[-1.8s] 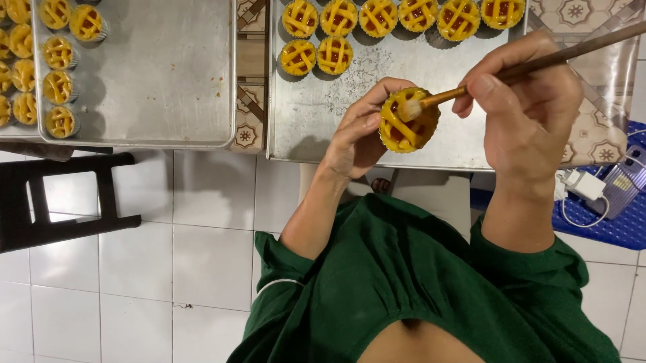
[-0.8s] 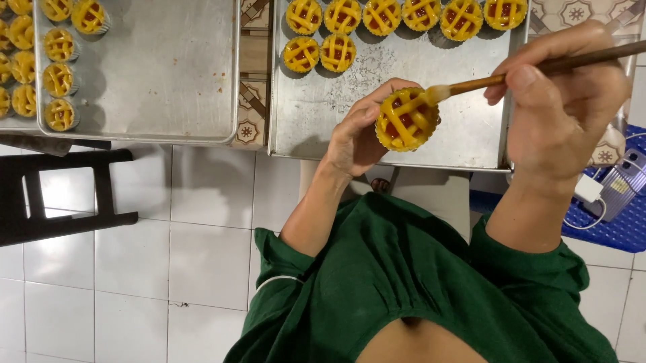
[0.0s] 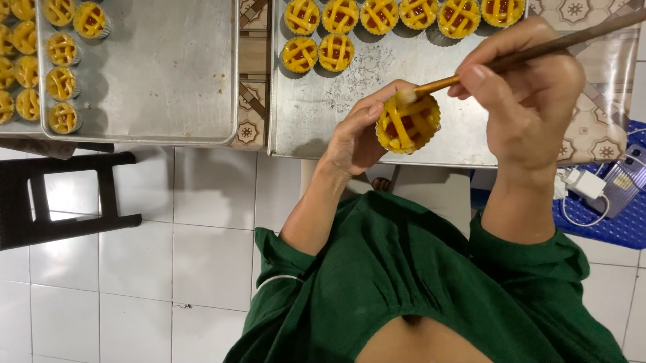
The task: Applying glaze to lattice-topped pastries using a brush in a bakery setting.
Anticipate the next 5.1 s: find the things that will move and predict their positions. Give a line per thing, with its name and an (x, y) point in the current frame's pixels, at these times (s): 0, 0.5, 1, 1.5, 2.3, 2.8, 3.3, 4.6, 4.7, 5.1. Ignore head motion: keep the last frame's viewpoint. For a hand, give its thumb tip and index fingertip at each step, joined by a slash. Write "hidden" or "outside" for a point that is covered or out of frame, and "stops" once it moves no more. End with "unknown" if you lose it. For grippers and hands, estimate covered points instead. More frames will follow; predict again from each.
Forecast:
lattice-topped tart in a fluted tin: (408, 122) (405, 116) (403, 108) (408, 105) (407, 103) (410, 107) (418, 110) (408, 98) stops
long wooden-handled glazing brush: (523, 56) (529, 47) (546, 50) (539, 63) (556, 67) (501, 39) (482, 99) (554, 54) (549, 59) (538, 65)
left hand: (383, 109)/(421, 99) (379, 107)/(413, 90) (377, 102)/(411, 82) (381, 109)/(410, 78) (379, 119)/(402, 75) (384, 123)/(406, 80) (394, 122)/(417, 81) (394, 132)/(398, 64) (398, 132)/(400, 62) (405, 136)/(400, 61)
right hand: (469, 64)/(464, 65) (484, 50)/(483, 51) (500, 50)/(502, 50) (495, 64)/(493, 64) (522, 63)/(523, 62) (484, 54)/(482, 50) (436, 80)/(444, 74) (545, 42)/(522, 48) (526, 51)/(526, 50) (508, 65)/(505, 61)

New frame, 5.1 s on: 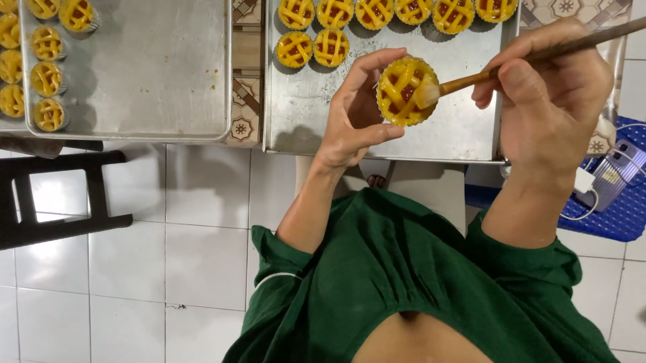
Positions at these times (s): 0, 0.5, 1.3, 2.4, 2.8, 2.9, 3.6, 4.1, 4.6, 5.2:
lattice-topped tart in a fluted tin: (408, 91) (405, 99) (412, 106) (408, 87) (416, 93) (416, 93) (420, 93) (425, 98) stops
long wooden-handled glazing brush: (535, 58) (530, 56) (530, 39) (520, 40) (493, 85) (493, 83) (503, 75) (501, 73) (502, 67) (501, 64)
left hand: (402, 131)/(397, 55) (399, 138)/(394, 64) (400, 145)/(405, 70) (416, 125)/(384, 61) (430, 127)/(394, 71) (429, 126)/(393, 70) (433, 128)/(395, 71) stops
right hand: (505, 59)/(502, 55) (487, 60)/(484, 58) (493, 39)/(492, 36) (503, 47)/(494, 39) (444, 61)/(455, 55) (446, 60)/(457, 54) (453, 64)/(464, 51) (441, 58)/(460, 48) (447, 47)/(456, 44) (444, 52)/(455, 47)

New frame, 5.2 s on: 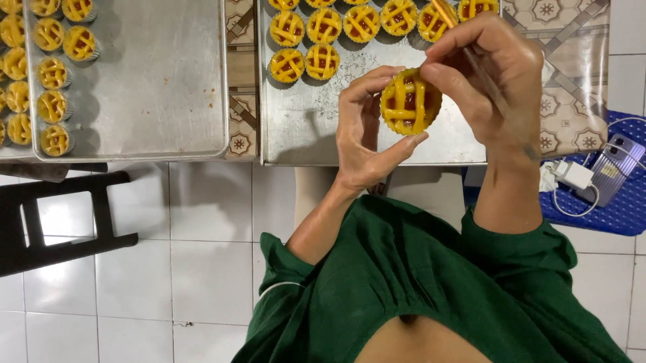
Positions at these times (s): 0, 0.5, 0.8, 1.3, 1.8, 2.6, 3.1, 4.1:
lattice-topped tart in a fluted tin: (410, 102) (388, 90) (385, 90) (390, 96) (382, 96) (384, 96) (393, 93) (404, 102)
long wooden-handled glazing brush: (479, 69) (534, 47) (531, 58) (455, 90) (470, 81) (467, 77) (518, 66) (507, 85)
left hand: (423, 133)/(384, 81) (408, 120)/(358, 72) (406, 119)/(356, 74) (405, 119)/(361, 84) (402, 120)/(350, 88) (405, 121)/(354, 85) (399, 128)/(364, 63) (396, 135)/(390, 74)
right hand: (425, 60)/(434, 54) (513, 37)/(496, 35) (530, 44)/(505, 46) (412, 81)/(433, 71) (427, 74)/(432, 68) (435, 68)/(429, 55) (494, 68)/(498, 56) (455, 92)/(457, 92)

